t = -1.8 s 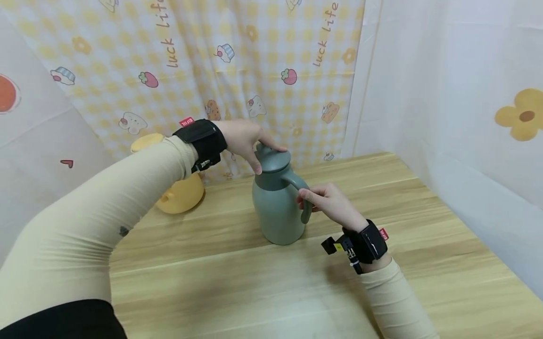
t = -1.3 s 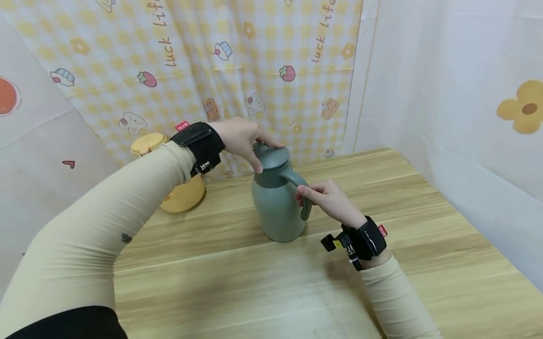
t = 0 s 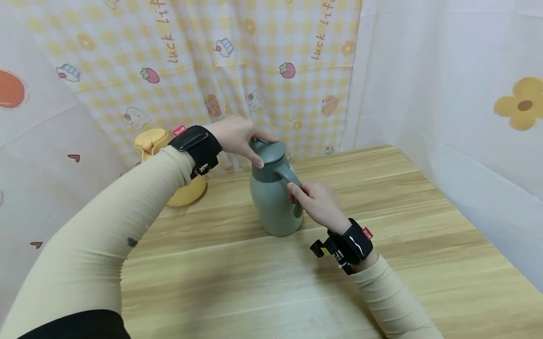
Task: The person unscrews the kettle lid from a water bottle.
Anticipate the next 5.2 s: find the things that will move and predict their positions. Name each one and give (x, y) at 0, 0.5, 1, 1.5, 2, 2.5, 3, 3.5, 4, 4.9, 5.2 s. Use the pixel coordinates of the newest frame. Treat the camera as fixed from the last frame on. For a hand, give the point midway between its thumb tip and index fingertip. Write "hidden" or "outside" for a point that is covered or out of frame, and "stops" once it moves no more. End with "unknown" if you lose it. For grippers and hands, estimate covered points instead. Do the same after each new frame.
right hand: (287, 194) (277, 201) (267, 204) (266, 203) (267, 204) stops

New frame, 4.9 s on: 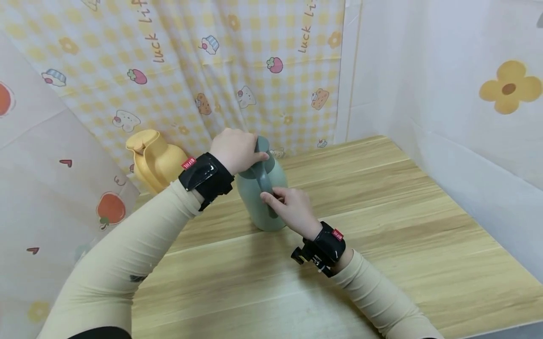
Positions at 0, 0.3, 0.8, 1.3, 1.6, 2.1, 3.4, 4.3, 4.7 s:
left hand: (254, 155) (251, 153) (254, 153) (240, 157) (244, 164) (249, 164) (259, 161) (242, 152) (233, 171)
right hand: (260, 201) (259, 202) (267, 207) (262, 206) (262, 205) (263, 203) (270, 205) (258, 209) (238, 218)

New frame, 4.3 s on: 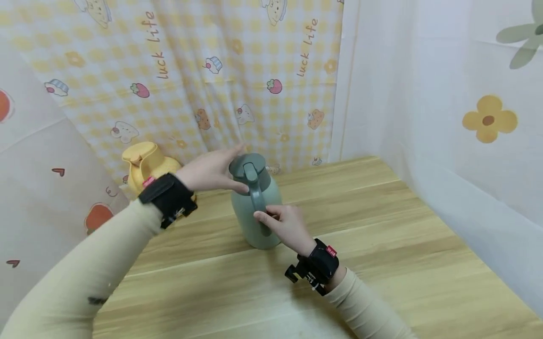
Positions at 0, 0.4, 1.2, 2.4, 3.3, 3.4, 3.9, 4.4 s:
green thermos kettle: (257, 210) (253, 209) (244, 212) stops
left hand: (244, 166) (234, 184) (230, 185) (223, 194) stops
right hand: (257, 222) (238, 231) (216, 229) (217, 178) (227, 179) (228, 180) (226, 174) (231, 173)

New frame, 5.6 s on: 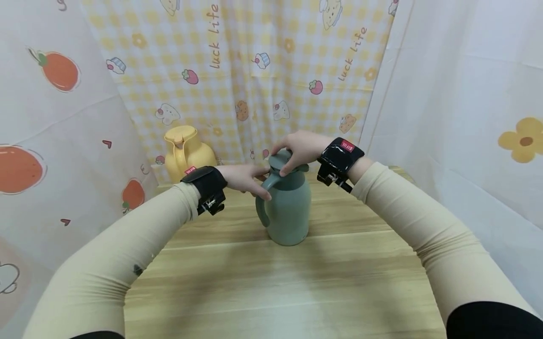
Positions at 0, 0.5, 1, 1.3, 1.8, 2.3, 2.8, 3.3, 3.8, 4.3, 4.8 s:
green thermos kettle: (288, 205) (288, 205) (288, 206) (288, 205) (287, 206) (287, 203) (287, 201) (285, 200) (273, 198) stops
green and white kettle lid: (285, 162) (286, 162) (284, 157) (285, 156) (309, 144) (335, 192) (330, 217) stops
left hand: (269, 182) (270, 183) (269, 181) (269, 182) (267, 183) (267, 181) (267, 188) (266, 192) (254, 190) (270, 195) (261, 191)
right hand: (272, 165) (273, 166) (273, 160) (274, 156) (308, 131) (333, 192) (333, 222) (337, 227) (334, 225) (330, 229) (330, 229)

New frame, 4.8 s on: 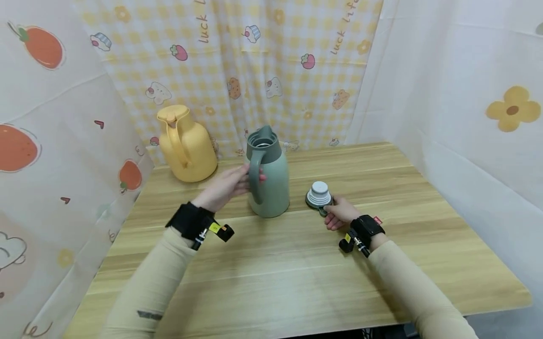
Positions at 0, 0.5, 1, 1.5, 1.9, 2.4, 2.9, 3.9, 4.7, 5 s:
green thermos kettle: (268, 175) (267, 175) (269, 175) (269, 174) (266, 174) (265, 174) (257, 179) (243, 180) stops
left hand: (252, 169) (231, 183) (253, 171) (261, 171) (251, 173) (250, 171) (234, 175) (220, 174) (226, 181) (225, 178)

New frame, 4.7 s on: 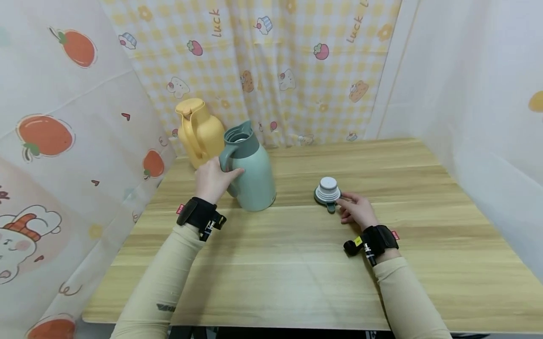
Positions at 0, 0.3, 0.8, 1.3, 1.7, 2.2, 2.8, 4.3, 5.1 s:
green thermos kettle: (249, 169) (250, 169) (254, 166) (257, 161) (257, 157) (258, 157) (260, 152) (269, 138) (271, 135)
left hand: (230, 172) (230, 169) (234, 162) (238, 155) (240, 152) (242, 155) (245, 148) (256, 133) (258, 131)

